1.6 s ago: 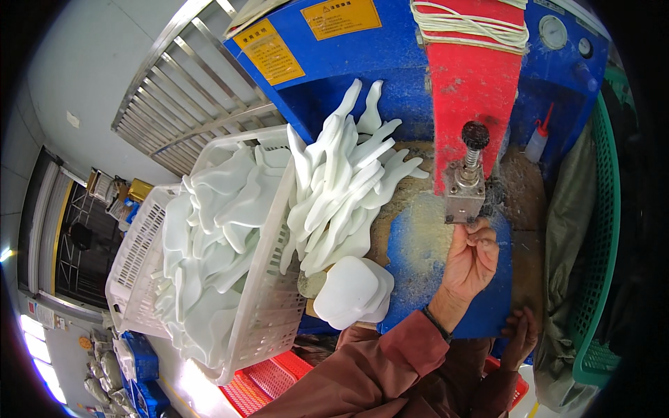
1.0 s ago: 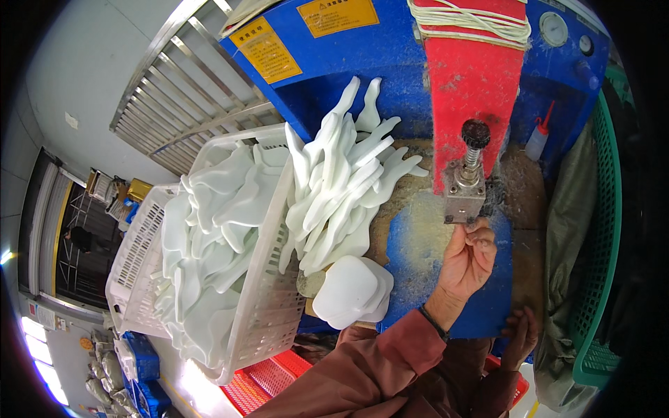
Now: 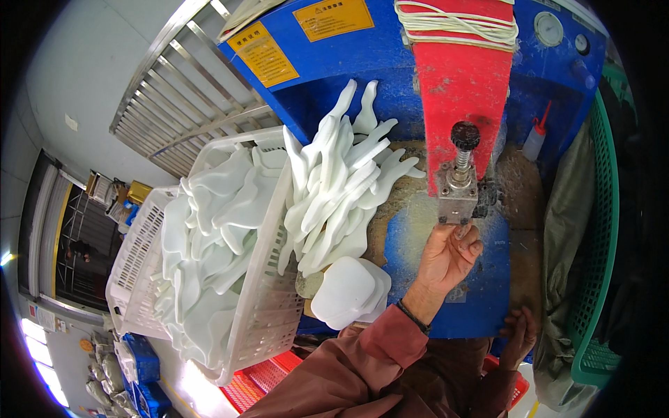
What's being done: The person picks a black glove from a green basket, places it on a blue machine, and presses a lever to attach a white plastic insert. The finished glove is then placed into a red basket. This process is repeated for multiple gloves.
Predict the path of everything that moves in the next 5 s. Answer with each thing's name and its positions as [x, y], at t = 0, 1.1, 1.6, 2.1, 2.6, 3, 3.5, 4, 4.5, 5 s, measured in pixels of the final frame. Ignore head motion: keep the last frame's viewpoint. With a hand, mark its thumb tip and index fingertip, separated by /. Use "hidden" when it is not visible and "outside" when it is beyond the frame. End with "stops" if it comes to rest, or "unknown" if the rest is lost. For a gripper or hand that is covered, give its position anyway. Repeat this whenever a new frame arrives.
left hand: [448, 222]/[456, 219] [456, 226]/[460, 221] [455, 228]/[463, 215] [458, 225]/[468, 226] [457, 222]/[466, 225] [451, 216]/[461, 216] [430, 210]/[455, 212] [429, 217]/[440, 208] [431, 207]/[450, 218] [433, 212]/[441, 221]

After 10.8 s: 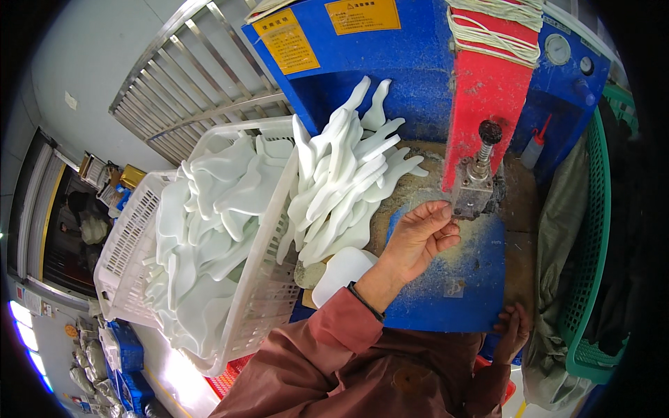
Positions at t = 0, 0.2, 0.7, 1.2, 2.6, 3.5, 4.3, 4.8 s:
left hand: [442, 210]/[445, 207] [442, 213]/[447, 206] [445, 218]/[453, 208] [452, 222]/[455, 206] [450, 223]/[456, 209] [444, 220]/[451, 205] [434, 215]/[435, 218] [443, 214]/[439, 217]

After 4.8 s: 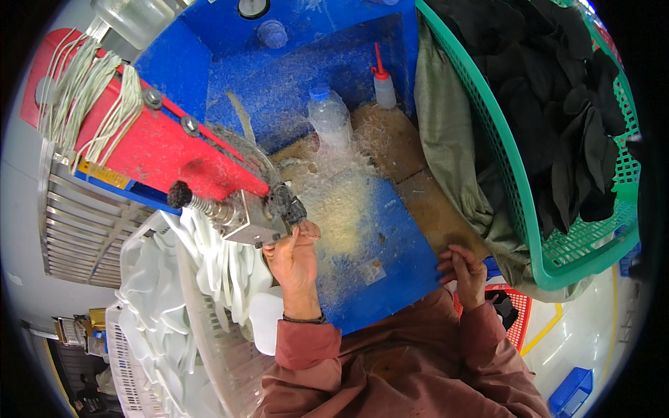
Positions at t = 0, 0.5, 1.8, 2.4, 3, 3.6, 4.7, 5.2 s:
black fabric piece: hidden hidden [592, 141] [595, 171] [341, 288] [376, 288] [386, 303] [376, 298]
left hand: [294, 229]/[291, 235] [302, 235]/[303, 223] [289, 223]/[301, 219] [367, 264]/[368, 246] [332, 299]/[291, 283] [334, 308]/[324, 289] [369, 347]/[383, 322] [366, 337]/[381, 315]
right hand: [456, 256]/[448, 247] [455, 258]/[448, 248] [587, 169]/[585, 159] [616, 236]/[618, 202] [423, 282]/[418, 261] [431, 290]/[423, 274] [384, 317]/[372, 293] [412, 307]/[360, 279]

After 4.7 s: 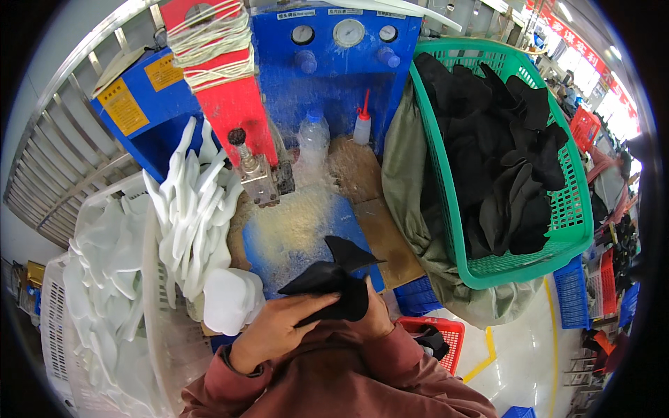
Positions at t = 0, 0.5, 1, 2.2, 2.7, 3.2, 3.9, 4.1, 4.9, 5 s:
black fabric piece: [337, 282] [331, 273] [307, 252] [272, 238] [284, 240] [278, 241] [269, 238] [279, 237] [274, 244] [275, 245]
left hand: [320, 317]/[335, 294] [320, 304]/[333, 288] [323, 297]/[330, 284] [289, 281]/[292, 271] [299, 290]/[301, 281] [299, 293]/[303, 284] [286, 289]/[286, 281] [299, 290]/[301, 282] [293, 295]/[293, 287] [294, 295]/[294, 288]
right hand: [332, 298]/[324, 278] [360, 282]/[319, 259] [340, 235]/[297, 233] [294, 218]/[278, 209] [301, 226]/[290, 214] [296, 228]/[285, 222] [281, 226]/[273, 220] [292, 228]/[280, 220] [282, 236]/[275, 224] [284, 236]/[277, 225]

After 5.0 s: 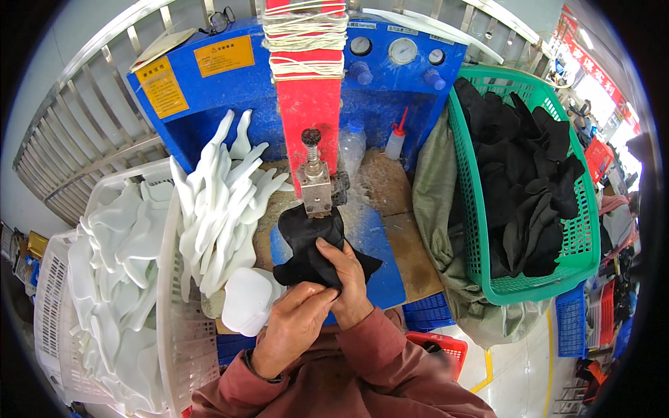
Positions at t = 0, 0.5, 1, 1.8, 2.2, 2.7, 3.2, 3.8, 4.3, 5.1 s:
black fabric piece: [315, 249] [323, 248] [363, 231] [338, 243] [325, 227] [332, 221] [326, 223] [348, 221] [354, 255] [336, 234]
left hand: [329, 300]/[332, 293] [337, 302]/[340, 295] [361, 289]/[367, 280] [329, 292]/[336, 281] [331, 272]/[339, 264] [330, 269]/[336, 259] [328, 267]/[334, 257] [350, 264]/[360, 256] [353, 301]/[364, 295] [339, 278]/[350, 266]
right hand: [324, 241]/[317, 229] [332, 242]/[327, 232] [369, 221]/[362, 214] [335, 247]/[323, 231] [309, 225]/[299, 218] [316, 218]/[302, 217] [305, 222]/[298, 214] [336, 217]/[332, 211] [382, 267]/[352, 250] [370, 208]/[332, 189]

